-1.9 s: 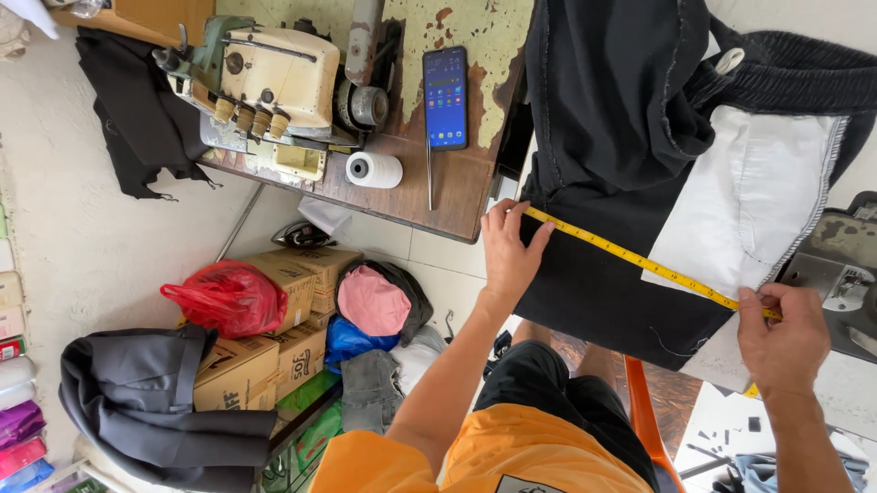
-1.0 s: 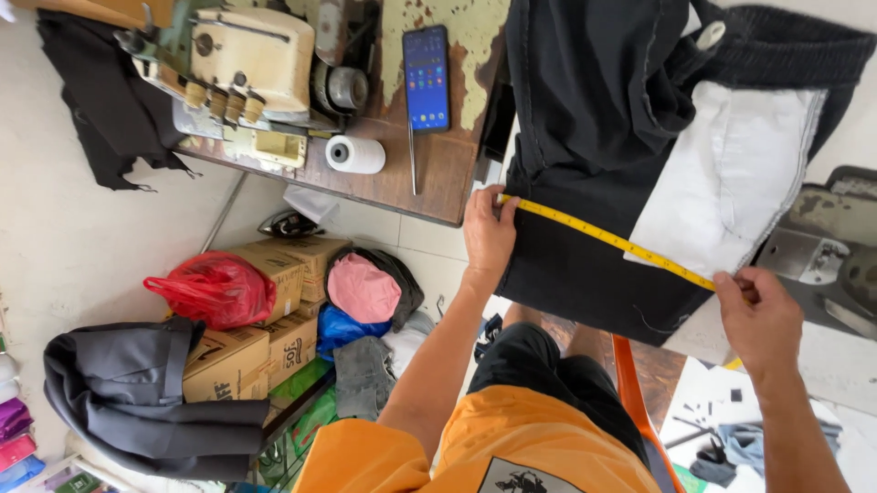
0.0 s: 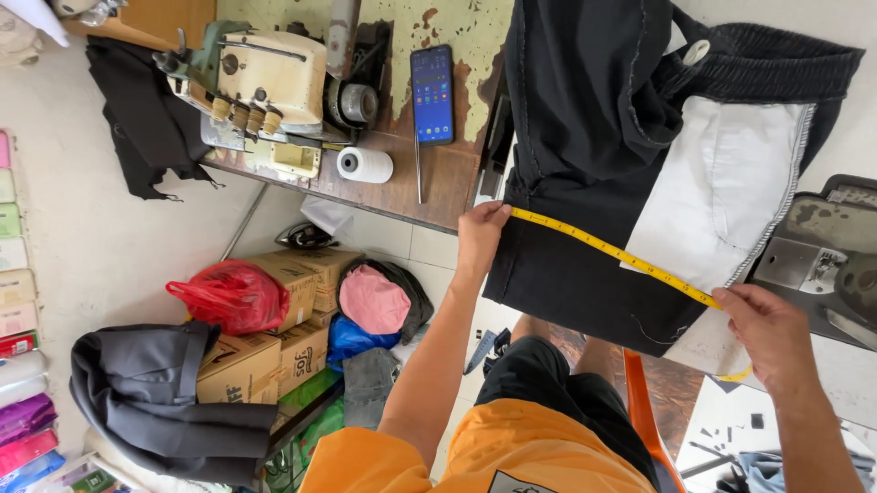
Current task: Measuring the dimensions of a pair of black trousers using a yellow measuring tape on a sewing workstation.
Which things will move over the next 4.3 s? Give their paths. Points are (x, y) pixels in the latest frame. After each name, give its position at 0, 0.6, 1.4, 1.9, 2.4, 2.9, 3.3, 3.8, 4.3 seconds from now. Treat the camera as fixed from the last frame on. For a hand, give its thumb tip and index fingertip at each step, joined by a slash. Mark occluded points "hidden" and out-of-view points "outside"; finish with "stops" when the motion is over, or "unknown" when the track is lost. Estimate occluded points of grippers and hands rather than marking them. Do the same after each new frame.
left hand: (509, 206)/(509, 206) (492, 216)/(499, 218) (551, 225)/(556, 227) unknown
right hand: (716, 294)/(720, 290) (702, 295)/(712, 322) (697, 294)/(722, 329) (693, 293)/(702, 311) (693, 296)/(702, 306) (695, 295)/(711, 330) (707, 303)/(714, 307) (708, 308)/(715, 308) (699, 302)/(708, 317)

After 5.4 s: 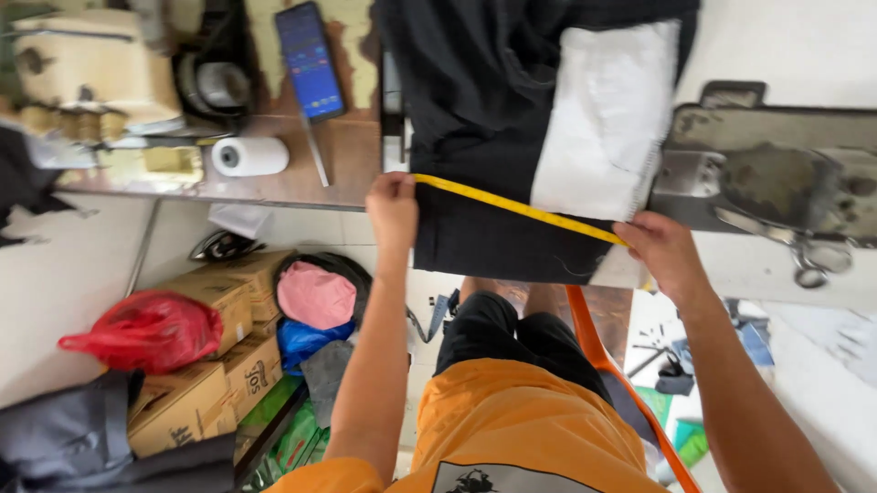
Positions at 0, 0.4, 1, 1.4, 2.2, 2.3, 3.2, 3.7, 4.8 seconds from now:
right hand: (617, 226)/(619, 224) (629, 231)/(627, 222) (632, 228)/(632, 215) (616, 210)/(623, 219) (615, 208)/(618, 218) (611, 209)/(616, 215) (621, 223)/(624, 237) (615, 233)/(616, 244) (616, 231)/(618, 230)

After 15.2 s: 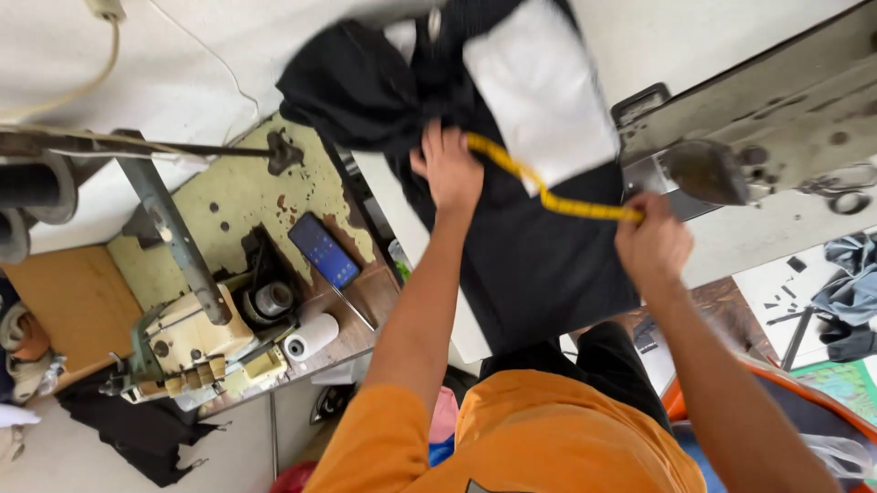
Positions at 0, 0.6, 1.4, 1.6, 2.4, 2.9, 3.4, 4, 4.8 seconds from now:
yellow measuring tape: (543, 192) (464, 261) (477, 279) (497, 285) (576, 312) (583, 316) stops
black trousers: (473, 130) (502, 134) stops
left hand: (463, 142)/(462, 133) (403, 160)/(402, 170) (444, 205)/(445, 197) (537, 340)/(536, 334) (505, 325)/(498, 330) (496, 325)/(495, 324) (493, 328)/(491, 325) (499, 333)/(496, 329) (505, 329)/(501, 327)
right hand: (630, 221)/(634, 207) (523, 357)/(515, 364) (535, 360)/(534, 344) (541, 369)/(533, 331) (638, 284)/(653, 279) (644, 297)/(650, 296) (647, 297)/(649, 293) (652, 292)/(650, 277) (779, 258)/(760, 251)

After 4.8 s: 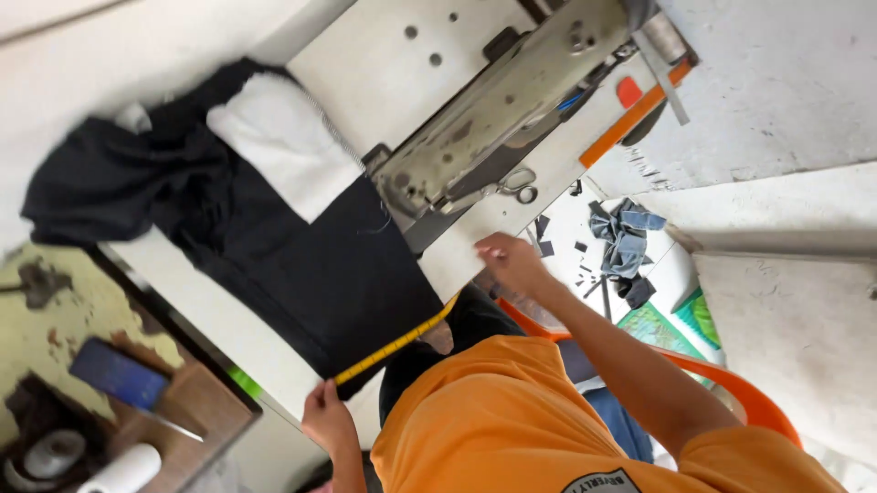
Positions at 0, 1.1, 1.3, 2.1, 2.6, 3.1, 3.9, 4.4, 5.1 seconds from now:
yellow measuring tape: (400, 342) (371, 362) (372, 362) (373, 362) (373, 363) (375, 364) (338, 378) (437, 300) hidden
black trousers: (240, 205) (240, 205) (240, 205) (240, 205) (240, 205) (240, 205) (240, 205) (303, 255) (301, 230)
orange tailor's chalk: (629, 92) (507, 147) (502, 152) (488, 167) (492, 167) (516, 148) (502, 161) stops
left hand: (327, 384)/(326, 385) (328, 376)/(323, 381) (327, 378)/(324, 382) (329, 378)/(328, 381) (329, 379)/(328, 381) (329, 381)/(326, 384) (323, 383)/(328, 384) (175, 252)/(183, 244) (298, 357)/(298, 352)
right hand: (484, 250)/(477, 249) (496, 164)/(498, 163) (481, 165)/(484, 166) (488, 161)/(498, 171) (499, 161)/(505, 171) (519, 143)/(530, 147) (355, 377)/(357, 375) (449, 298)/(440, 289) (384, 327)/(378, 319)

